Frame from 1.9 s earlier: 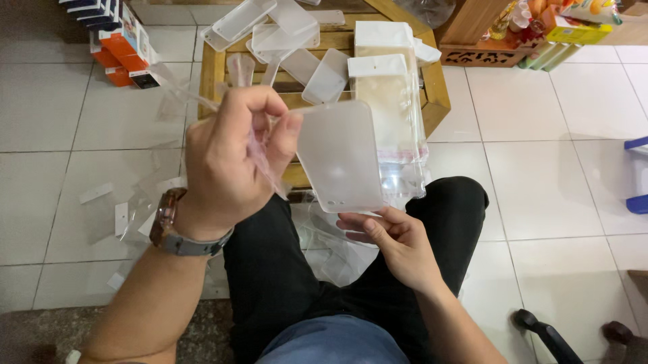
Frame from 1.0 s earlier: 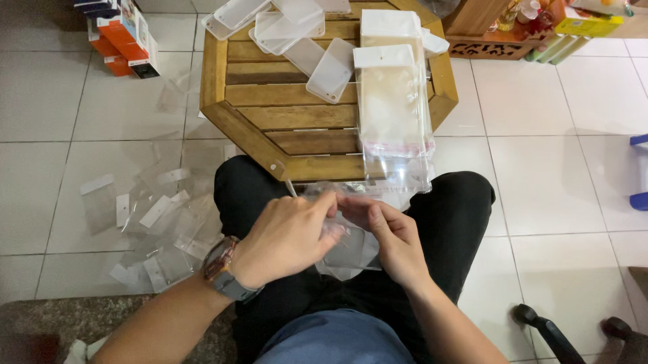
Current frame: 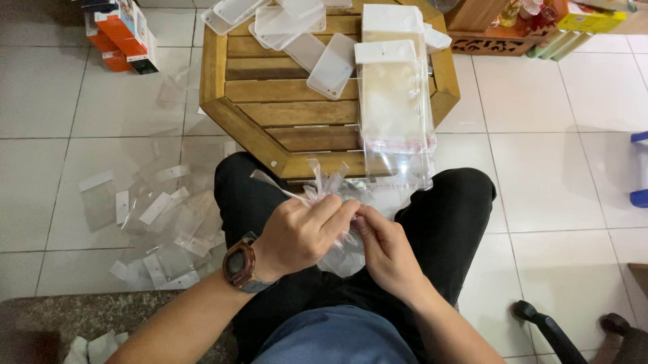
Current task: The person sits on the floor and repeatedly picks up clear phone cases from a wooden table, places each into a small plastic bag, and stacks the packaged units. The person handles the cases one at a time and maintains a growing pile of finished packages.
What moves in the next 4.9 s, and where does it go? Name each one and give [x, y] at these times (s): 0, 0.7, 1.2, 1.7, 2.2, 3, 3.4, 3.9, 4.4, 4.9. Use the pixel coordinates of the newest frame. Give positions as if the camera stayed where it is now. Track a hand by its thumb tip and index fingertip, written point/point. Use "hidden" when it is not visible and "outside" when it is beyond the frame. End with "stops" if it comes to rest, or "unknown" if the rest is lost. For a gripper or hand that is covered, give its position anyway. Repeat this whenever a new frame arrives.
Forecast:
clear phone case: [342, 251] [341, 261] [329, 321] [318, 302] hidden hidden hidden hidden hidden hidden
clear phone case: [332, 66] [332, 66] [332, 66] [332, 66] [332, 66] [336, 59] [317, 12] [377, 175] [366, 219] [364, 233]
clear plastic bag with white header: [342, 248] [343, 251] [334, 323] [324, 309] [154, 263] hidden hidden hidden hidden hidden
clear plastic bag with white header: [394, 106] [394, 106] [394, 106] [394, 106] [394, 106] [541, 31] [471, 184] [395, 215] [381, 225] [371, 236]
bunch of thin peel-off strips: [319, 190] [307, 231] [297, 263] [282, 264] [105, 201] [301, 61] [273, 42] [331, 182] [325, 165] [324, 188]
left hand: [346, 216]/[349, 199] [332, 233]/[344, 233] [296, 291]/[325, 286] [300, 279]/[306, 275] [128, 182]/[124, 183] [343, 81]/[323, 78] [294, 28]/[293, 39] [372, 196]/[367, 178] [359, 209]/[360, 180] [363, 217]/[364, 192]
right hand: [356, 222]/[345, 211] [409, 199]/[383, 181] [382, 275]/[363, 286] [353, 279]/[338, 258] [422, 163]/[408, 155] [528, 84]/[510, 85] [487, 189]/[480, 157] [407, 200]/[396, 181] [412, 194]/[382, 181] [391, 204]/[373, 188]

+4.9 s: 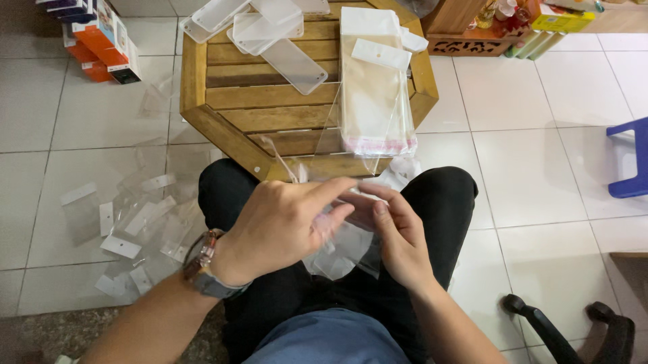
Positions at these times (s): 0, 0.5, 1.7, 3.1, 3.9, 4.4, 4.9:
clear phone case: [346, 235] [339, 232] [327, 314] hidden hidden hidden hidden
clear phone case: [221, 10] [221, 10] [221, 10] [221, 10] outside [347, 166] [336, 228]
clear plastic bag with white header: [352, 238] [343, 232] [333, 326] hidden hidden hidden hidden
clear plastic bag with white header: [370, 99] [370, 99] [370, 99] [443, 242] [355, 229] [350, 222] [343, 231]
bunch of thin peel-off strips: [309, 192] [300, 166] [287, 273] [209, 60] [251, 121] [293, 183] [286, 176]
left hand: [348, 219]/[348, 194] [304, 157]/[311, 165] [293, 315]/[324, 302] [224, 51]/[217, 53] [214, 25]/[213, 37] [322, 187]/[313, 176] [320, 211]/[319, 187]
right hand: [377, 205]/[359, 189] [369, 217]/[349, 205] [361, 286]/[349, 275] [481, 247]/[479, 240] [371, 214]/[356, 204] [351, 202]/[340, 189] [379, 197]/[351, 186]

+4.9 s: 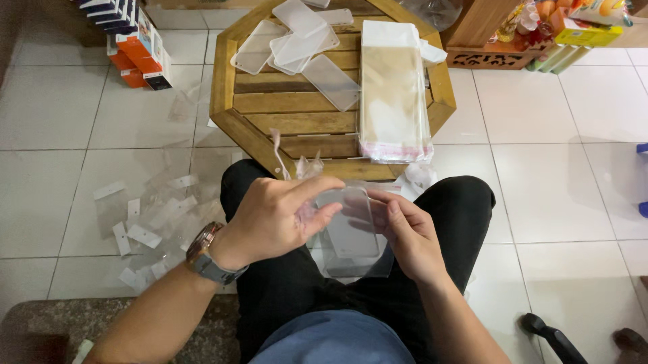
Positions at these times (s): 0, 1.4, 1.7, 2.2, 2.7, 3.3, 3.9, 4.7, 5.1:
clear phone case: [350, 222] [345, 250] [336, 279] [332, 297] [221, 263] hidden hidden hidden hidden
clear phone case: [258, 47] [258, 47] [258, 47] [258, 47] [258, 47] [258, 47] [269, 47] [353, 205] [351, 224]
clear plastic bag with white header: [356, 233] [351, 243] [342, 271] [336, 300] [229, 273] hidden hidden hidden hidden
clear plastic bag with white header: hidden hidden hidden hidden [395, 104] [506, 117] [384, 241] [356, 221] [352, 233]
bunch of thin peel-off strips: [304, 177] [306, 235] [300, 256] [297, 265] [171, 247] [212, 125] [261, 59] [331, 144] [315, 180]
left hand: [335, 211]/[335, 188] [330, 246]/[339, 230] [321, 239]/[341, 231] [299, 296]/[319, 296] [198, 246]/[205, 238] [235, 119]/[232, 114] [273, 57]/[271, 57] [348, 180]/[349, 175] [348, 219]/[346, 199]
right hand: [393, 202]/[366, 191] [411, 197]/[386, 186] [380, 234]/[363, 219] [370, 279]/[362, 271] [399, 172]/[390, 155] [596, 166]/[548, 164] [413, 230]/[400, 221] [377, 214]/[362, 200] [389, 202]/[365, 195]

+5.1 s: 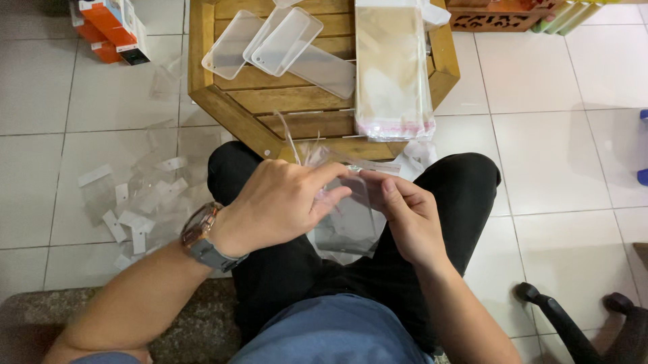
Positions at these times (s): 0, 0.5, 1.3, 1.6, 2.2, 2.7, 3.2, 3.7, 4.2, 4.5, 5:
clear phone case: [349, 214] [347, 227] [347, 231] [345, 249] [353, 276] [231, 230] hidden hidden hidden hidden hidden
clear phone case: [269, 36] [269, 36] [269, 36] [269, 36] [269, 36] [269, 36] [269, 36] [270, 35] [260, 25] [223, 110] [253, 112]
clear plastic bag with white header: [349, 217] [350, 230] [350, 220] [342, 241] [346, 282] [220, 252] hidden hidden hidden hidden hidden
clear plastic bag with white header: hidden hidden hidden hidden hidden [391, 70] [457, 25] [463, 239] [447, 80] [334, 124] outside
bunch of thin peel-off strips: [309, 162] [317, 163] [297, 213] [299, 220] [298, 248] [156, 209] [195, 118] [203, 89] [212, 56] [184, 139] [218, 149]
left hand: [345, 203]/[342, 181] [348, 197]/[353, 176] [316, 208]/[331, 205] [325, 218]/[345, 212] [301, 269]/[318, 272] [192, 209]/[201, 203] [223, 113]/[219, 111] [280, 39]/[266, 37] [234, 47]/[237, 53] [201, 123]/[205, 128] [235, 134]/[238, 133]
right hand: [388, 182]/[362, 175] [365, 196]/[347, 186] [415, 179]/[385, 173] [382, 214]/[366, 198] [376, 262]/[370, 250] [395, 134]/[388, 111] [523, 55]/[508, 62] [568, 183]/[513, 185] [523, 76]/[539, 73] [314, 143]/[327, 117] outside

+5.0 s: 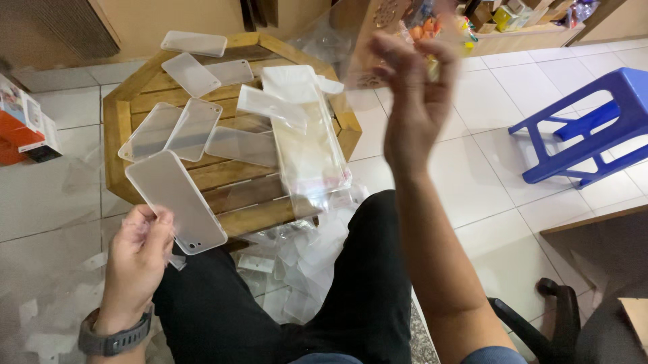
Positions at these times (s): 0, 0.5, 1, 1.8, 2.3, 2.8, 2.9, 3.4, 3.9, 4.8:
clear phone case: [176, 202] [229, 261] [280, 294] [281, 326] [298, 305] [304, 299] [308, 297] [298, 321] outside hidden
clear plastic bag with white header: [375, 56] [356, 276] [291, 297] [280, 324] [302, 302] [307, 290] [310, 284] [293, 310] outside hidden
clear plastic bag with white header: [265, 147] [265, 147] [265, 147] [265, 147] [265, 147] [265, 147] [265, 147] [265, 147] [265, 147] [261, 283]
bunch of thin peel-off strips: [150, 238] [204, 288] [225, 266] [265, 298] [261, 254] [192, 247] [176, 258] [248, 307] [251, 328] [55, 265]
left hand: [167, 218]/[171, 216] [220, 268]/[225, 259] [275, 289]/[263, 271] [290, 296]/[288, 268] [297, 279]/[303, 251] [150, 232]/[173, 246] [165, 245]/[187, 245] [271, 290]/[293, 271] outside/[289, 351] [84, 245]/[77, 241]
right hand: [410, 65]/[411, 53] [327, 304]/[315, 281] [320, 302]/[308, 291] [307, 269]/[284, 263] [316, 268]/[297, 262] [346, 247]/[316, 252] [357, 240]/[328, 245] [325, 272]/[308, 261] [335, 330]/[326, 327] [288, 295]/[281, 288]

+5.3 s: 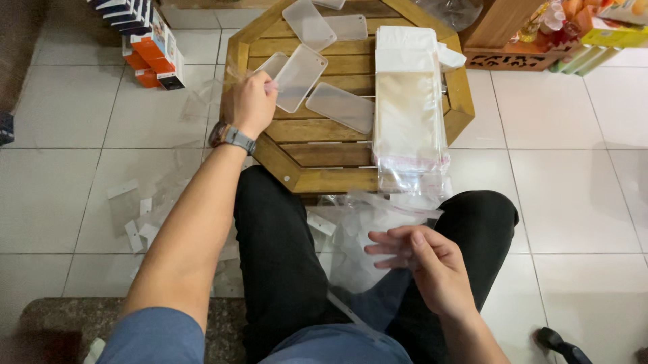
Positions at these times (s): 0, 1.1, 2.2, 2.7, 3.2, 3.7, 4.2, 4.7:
clear phone case: [298, 78] [363, 263] [353, 265] [365, 262] [359, 295] [361, 315] [231, 262] hidden
clear plastic bag with white header: [380, 263] [365, 259] [354, 262] [368, 248] [353, 278] [356, 319] [220, 278] hidden
bunch of thin peel-off strips: [265, 88] [336, 229] [327, 189] [242, 190] [312, 254] [306, 272] [163, 240] [187, 175]
left hand: [274, 81]/[271, 81] [360, 242]/[350, 227] [356, 210]/[352, 206] [240, 165]/[264, 170] [328, 251]/[350, 243] [311, 302]/[331, 297] [198, 235]/[206, 231] [210, 171]/[204, 169]
right hand: [414, 233]/[389, 231] [401, 204]/[370, 194] [367, 233]/[355, 220] [432, 212]/[406, 201] [389, 250]/[371, 237] [384, 293]/[375, 280] [410, 173]/[404, 146] [410, 155]/[412, 148]

